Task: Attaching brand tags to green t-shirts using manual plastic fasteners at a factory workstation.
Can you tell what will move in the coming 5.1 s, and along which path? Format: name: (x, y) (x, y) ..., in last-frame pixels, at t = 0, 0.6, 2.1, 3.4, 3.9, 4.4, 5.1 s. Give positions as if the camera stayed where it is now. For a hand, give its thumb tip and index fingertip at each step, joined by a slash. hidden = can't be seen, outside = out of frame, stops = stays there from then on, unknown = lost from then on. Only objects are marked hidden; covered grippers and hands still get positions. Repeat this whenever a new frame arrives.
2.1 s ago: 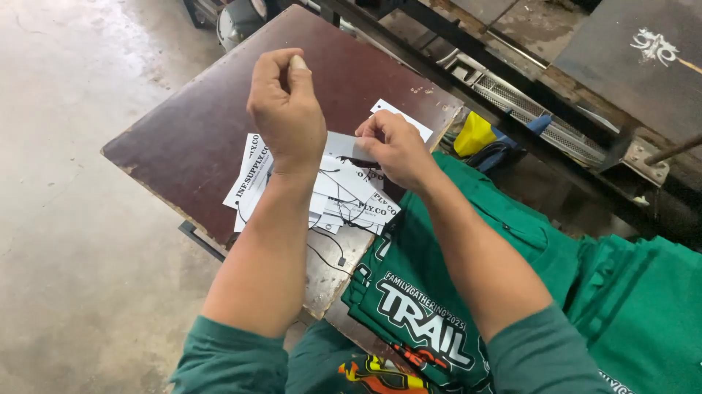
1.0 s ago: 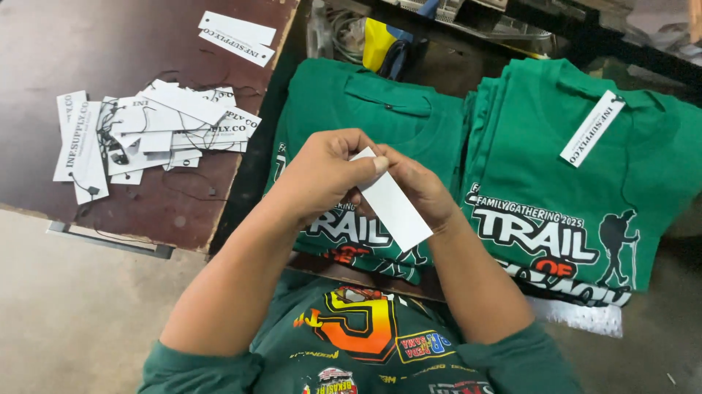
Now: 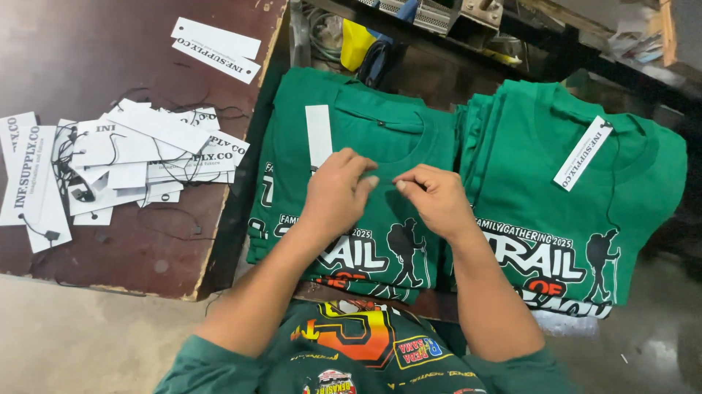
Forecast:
left hand: (373, 179)/(374, 170) (382, 193)/(379, 154) (374, 109)/(367, 110) stops
right hand: (399, 182)/(394, 185) (394, 174)/(392, 175) (393, 114)/(399, 116) stops

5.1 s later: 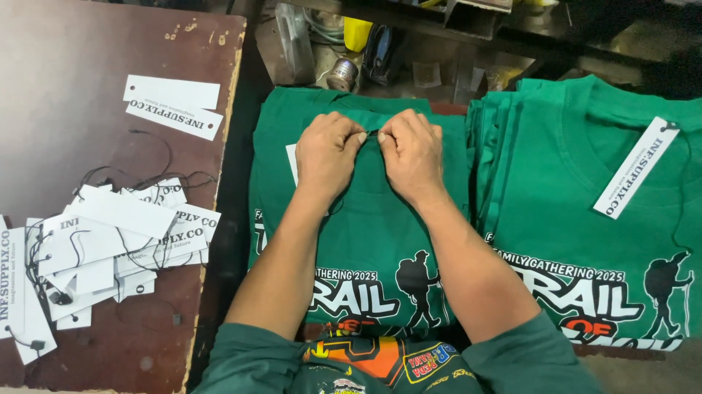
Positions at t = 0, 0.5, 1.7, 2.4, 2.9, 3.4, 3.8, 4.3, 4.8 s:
right hand: (381, 136)/(387, 140) (380, 137)/(386, 140) (380, 137)/(385, 140) (378, 137)/(384, 140) (376, 134)/(380, 139) (374, 132)/(374, 126) (362, 134)/(369, 142) stops

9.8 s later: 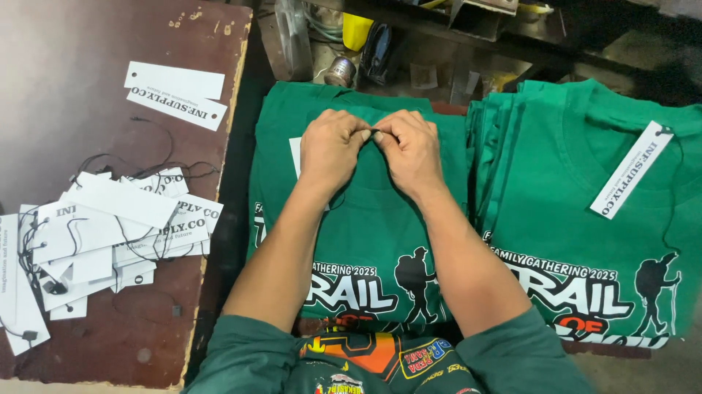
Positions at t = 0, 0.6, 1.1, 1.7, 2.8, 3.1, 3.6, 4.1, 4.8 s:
left hand: (367, 132)/(367, 134) (364, 135)/(365, 132) (362, 131)/(361, 133) (358, 121)/(364, 122) (366, 131)/(363, 136) (361, 121)/(362, 128) (365, 131)/(363, 133) stops

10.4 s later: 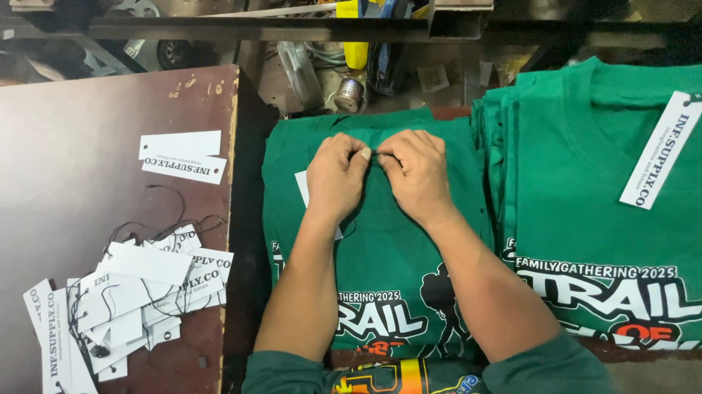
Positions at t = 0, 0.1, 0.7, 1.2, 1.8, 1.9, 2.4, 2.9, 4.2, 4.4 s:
left hand: (364, 151)/(363, 158) (360, 147)/(363, 151) (366, 154)/(367, 158) (368, 151)/(372, 146) (370, 156)/(368, 156) (364, 150)/(368, 148) (361, 151)/(360, 155) (369, 158)/(370, 157) stops

